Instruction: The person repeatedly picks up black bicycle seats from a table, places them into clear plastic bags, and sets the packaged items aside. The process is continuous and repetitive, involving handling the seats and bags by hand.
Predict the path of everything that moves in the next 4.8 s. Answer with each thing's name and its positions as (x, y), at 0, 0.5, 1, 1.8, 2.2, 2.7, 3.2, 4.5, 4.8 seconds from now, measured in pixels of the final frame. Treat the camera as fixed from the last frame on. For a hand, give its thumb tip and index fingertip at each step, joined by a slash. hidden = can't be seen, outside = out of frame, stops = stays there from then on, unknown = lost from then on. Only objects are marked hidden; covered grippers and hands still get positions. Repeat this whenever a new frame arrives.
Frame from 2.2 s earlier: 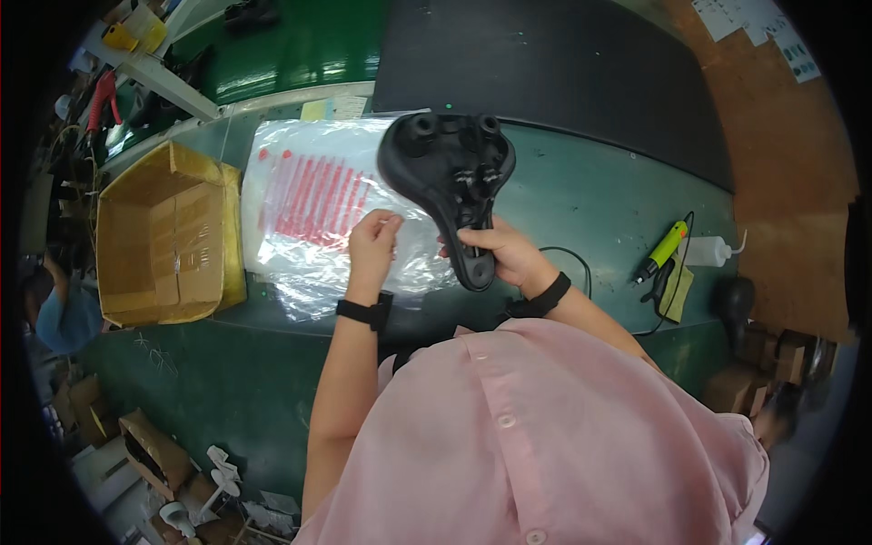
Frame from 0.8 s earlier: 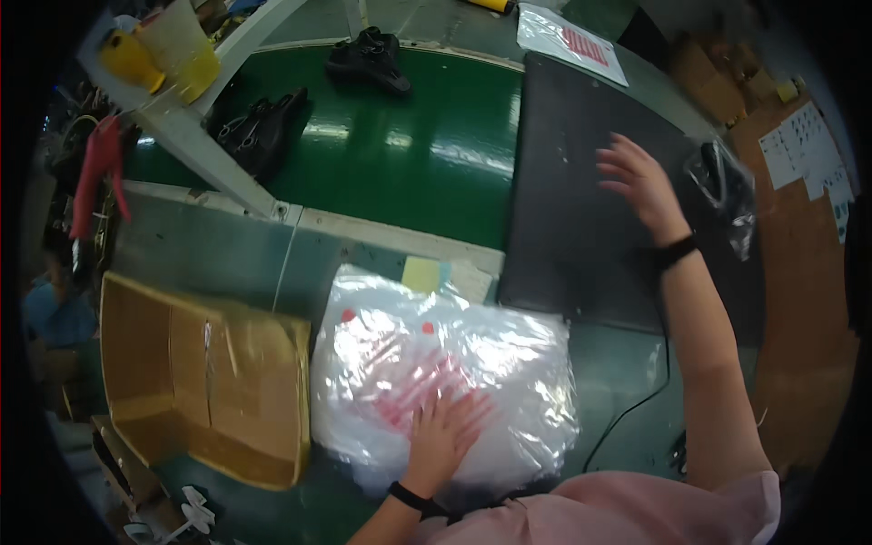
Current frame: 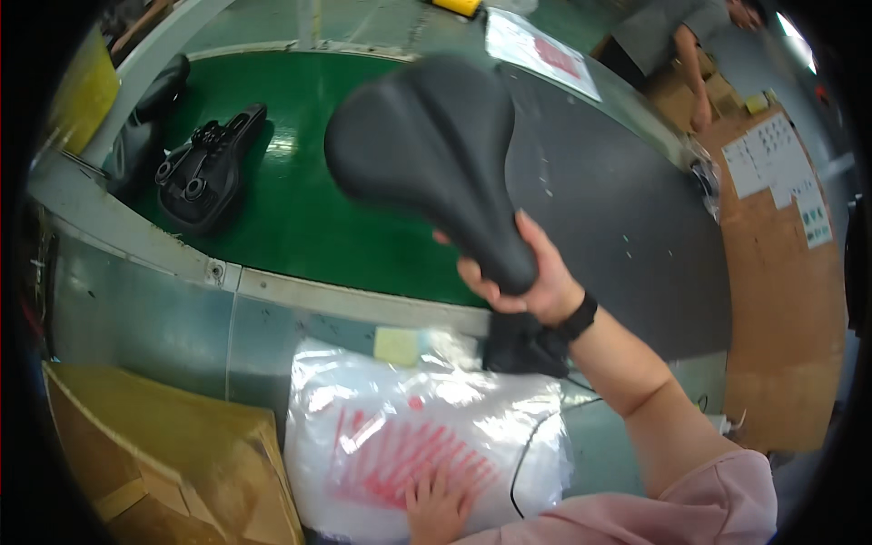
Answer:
black bicycle seat: (436, 157) (681, 443) (625, 451) (559, 471) (619, 475) (601, 466) (558, 537) hidden hidden
clear plastic bag with red print: (429, 443) (429, 443) (429, 443) (435, 460) (468, 475) (470, 465) (505, 473) hidden hidden
black bicycle seat: (207, 170) (207, 170) (207, 170) (207, 170) (207, 170) (207, 170) (207, 170) (207, 170) (361, 276)
left hand: (473, 496)/(466, 472) (475, 487)/(462, 468) (491, 508)/(498, 492) (496, 486)/(497, 489) (465, 530)/(465, 532) (440, 531)/(441, 533) (497, 528)/(500, 520) (383, 493)/(375, 497) (325, 470)/(313, 466)
right hand: (525, 199)/(448, 233) (648, 452)/(657, 415) (596, 468)/(607, 435) (536, 493)/(531, 466) (584, 488)/(592, 445) (569, 480)/(572, 444) (567, 505)/(574, 493) (412, 149)/(375, 126) (543, 260)/(533, 234)

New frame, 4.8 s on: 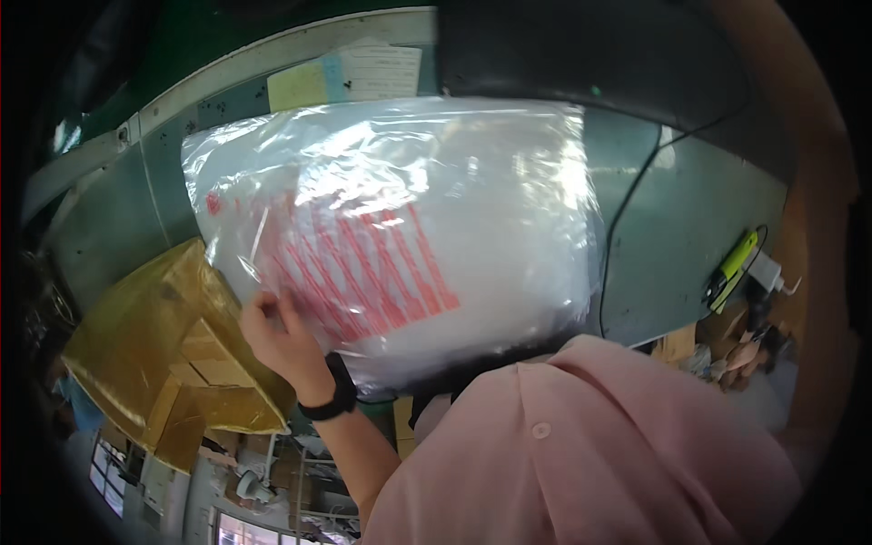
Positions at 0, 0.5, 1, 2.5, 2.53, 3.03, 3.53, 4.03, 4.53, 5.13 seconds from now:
black bicycle seat: (709, 527) (740, 285) (736, 395) (532, 440) (530, 438) (639, 307) hidden hidden hidden hidden
clear plastic bag with red print: (409, 245) (463, 270) (483, 286) (499, 414) (510, 436) (620, 249) hidden hidden hidden hidden
black bicycle seat: hidden hidden hidden hidden hidden hidden hidden hidden (734, 214) (666, 224)
clear plastic bag with red print: hidden hidden hidden hidden hidden hidden (418, 242) (411, 250) (456, 267) (478, 291)
left hand: (281, 294)/(266, 294) (543, 246)/(530, 212) (488, 258)/(468, 288) (443, 427)/(451, 410) (493, 445)/(507, 431) (653, 438)/(688, 416) (452, 316)/(453, 302) (455, 320)/(458, 309) (559, 290)/(541, 250) (507, 281)/(492, 262)
right hand: outside (645, 243)/(685, 201) (646, 277)/(627, 260) (558, 331)/(553, 309) (558, 333)/(555, 306) (643, 312)/(641, 232) unknown

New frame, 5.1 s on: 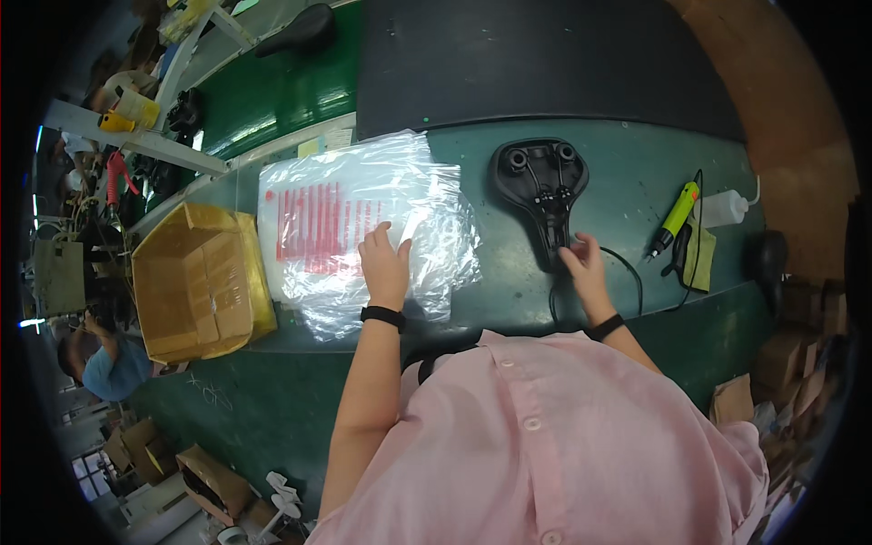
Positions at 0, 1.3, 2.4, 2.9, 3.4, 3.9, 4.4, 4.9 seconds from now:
black bicycle seat: (541, 191) (431, 181) (403, 211) (463, 178) (419, 247) (427, 203) outside outside
clear plastic bag with red print: (381, 238) (372, 267) (393, 269) (414, 280) (404, 256) (446, 194) outside outside
black bicycle seat: (302, 31) (302, 31) (302, 31) (302, 31) (302, 31) (302, 31) (302, 31) (349, 17)
left hand: (411, 246)/(394, 226) (318, 268)/(326, 268) (418, 279)/(414, 283) (356, 268)/(365, 267) (401, 283)/(402, 268) (576, 298)/(586, 282) (367, 255)/(352, 227) (352, 276)/(335, 262)
right hand: (561, 253)/(574, 236) (458, 234)/(461, 201) (433, 263)/(430, 241) (488, 249)/(494, 208) (479, 284)/(469, 252) (452, 243)/(478, 207) (493, 29)/(489, 38) (305, 12)/(305, 23)

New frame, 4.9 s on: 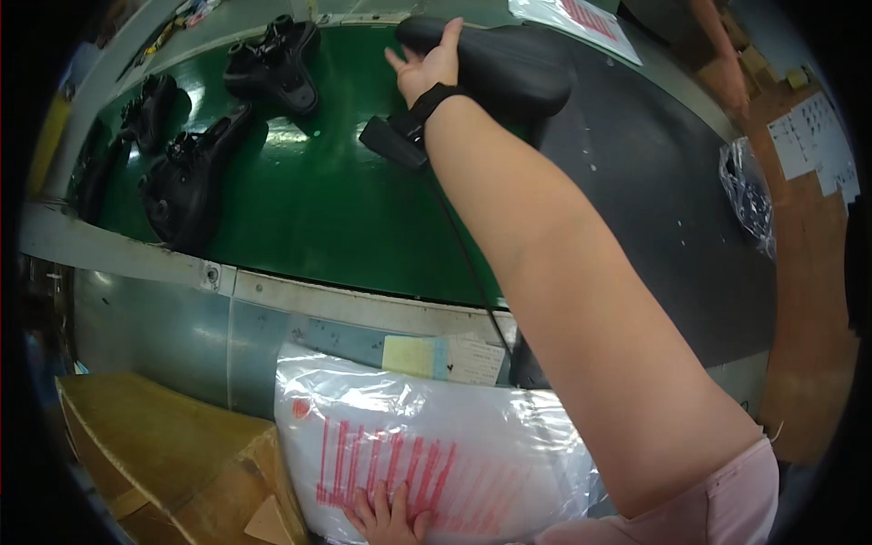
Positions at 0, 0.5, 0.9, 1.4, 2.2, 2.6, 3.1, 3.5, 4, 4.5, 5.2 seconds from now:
black bicycle seat: (497, 68) (531, 146) (569, 276) (524, 263) (668, 469) (663, 493) (566, 480) outside outside (782, 257) (782, 257)
clear plastic bag with red print: (443, 463) (443, 463) (443, 463) (443, 463) (474, 473) (495, 508) (495, 544) outside outside (785, 266) (785, 266)
black bicycle seat: (274, 65) (274, 65) (274, 65) (274, 65) (274, 65) (274, 65) (274, 65) (274, 65) (274, 65) (274, 65) (675, 306)
left hand: (427, 511)/(396, 483) (412, 498)/(383, 469) (392, 488)/(373, 464) (438, 515)/(409, 491) (499, 489)/(492, 479) (506, 500)/(502, 501) (379, 536)/(386, 533) outside/(432, 535) outside (440, 502)/(414, 472) (438, 496)/(408, 466)
right hand: (459, 22)/(431, 36) (538, 72)/(519, 71) (686, 333)/(669, 307) (595, 200)/(576, 142) (656, 476)/(637, 462) (636, 503)/(622, 482) (546, 493)/(546, 456) (560, 532)/(567, 524) (556, 544)/(550, 495) (628, 160)/(623, 144) (690, 287)/(614, 278)

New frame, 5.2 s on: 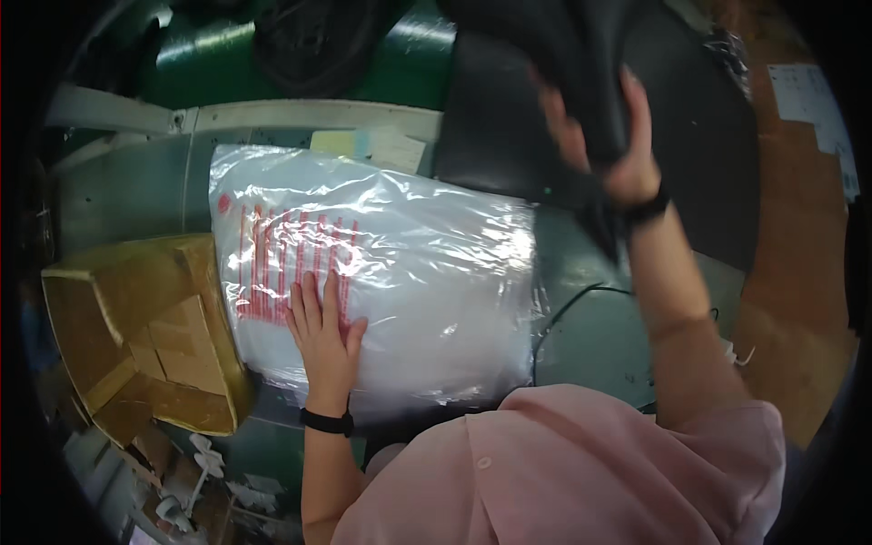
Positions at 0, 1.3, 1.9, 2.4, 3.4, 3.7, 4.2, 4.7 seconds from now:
black bicycle seat: (572, 48) (562, 279) (391, 316) (610, 172) (743, 85) (743, 85) (743, 85) hidden
clear plastic bag with red print: (381, 272) (400, 307) (383, 355) (585, 186) (740, 82) (740, 82) (740, 82) hidden
black bicycle seat: (316, 41) (316, 41) (316, 41) (316, 41) (522, 105) (676, 400) (504, 427) (548, 488)
clear plastic bag with red print: hidden hidden hidden (396, 343) (395, 298) (447, 403) (398, 394) (398, 423)
left hand: (367, 320)/(336, 279) (409, 315)/(412, 312) (427, 434)/(433, 417) (564, 430)/(581, 398) (412, 350)/(413, 353) (449, 353)/(452, 345) (420, 319)/(421, 317) (435, 335)/(436, 322)
right hand: (616, 72)/(533, 64) (557, 345)/(553, 305) (469, 364)/(469, 327) (637, 257)/(618, 234) (570, 178)/(517, 195) (645, 365)/(580, 369) (504, 374)/(542, 309) (523, 392)/(541, 350)

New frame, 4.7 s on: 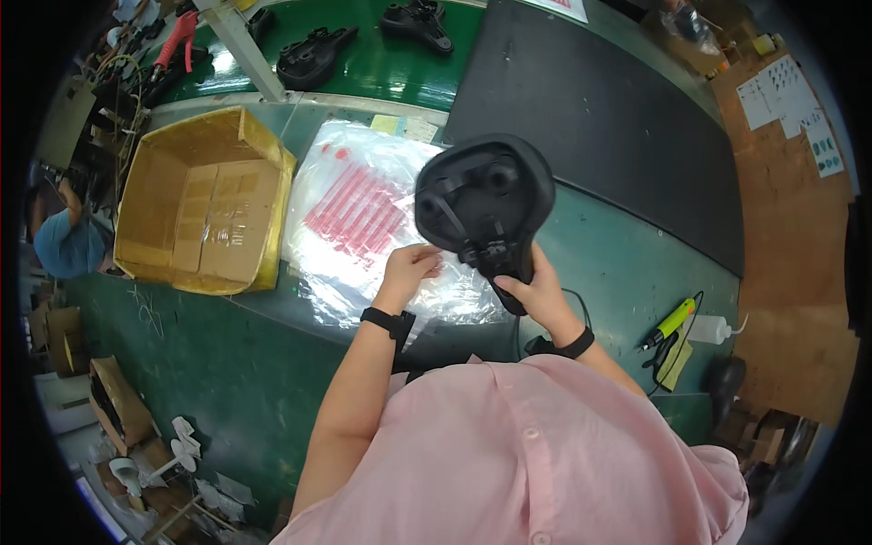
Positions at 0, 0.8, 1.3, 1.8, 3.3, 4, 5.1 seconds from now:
black bicycle seat: (486, 211) (415, 255) (445, 199) (633, 75) (693, 62) hidden hidden
clear plastic bag with red print: (395, 245) (399, 241) (463, 207) (639, 84) (693, 62) hidden hidden
black bicycle seat: (416, 25) (416, 25) (416, 25) (416, 25) (479, 242) (446, 287) (460, 265)
clear plastic bag with red print: hidden hidden hidden (407, 216) (402, 246) (402, 263) (408, 259)
left hand: (434, 257)/(436, 248) (348, 230)/(359, 229) (533, 355)/(550, 341) (452, 301)/(460, 260) (410, 255)/(414, 259) (400, 217)/(400, 222) (429, 209)/(441, 207)
right hand: (497, 279)/(509, 245) (476, 296)/(478, 262) (462, 272)/(472, 248) (623, 100)/(621, 102) (504, 302)/(523, 249) (495, 320)/(476, 264) (507, 317)/(490, 263)

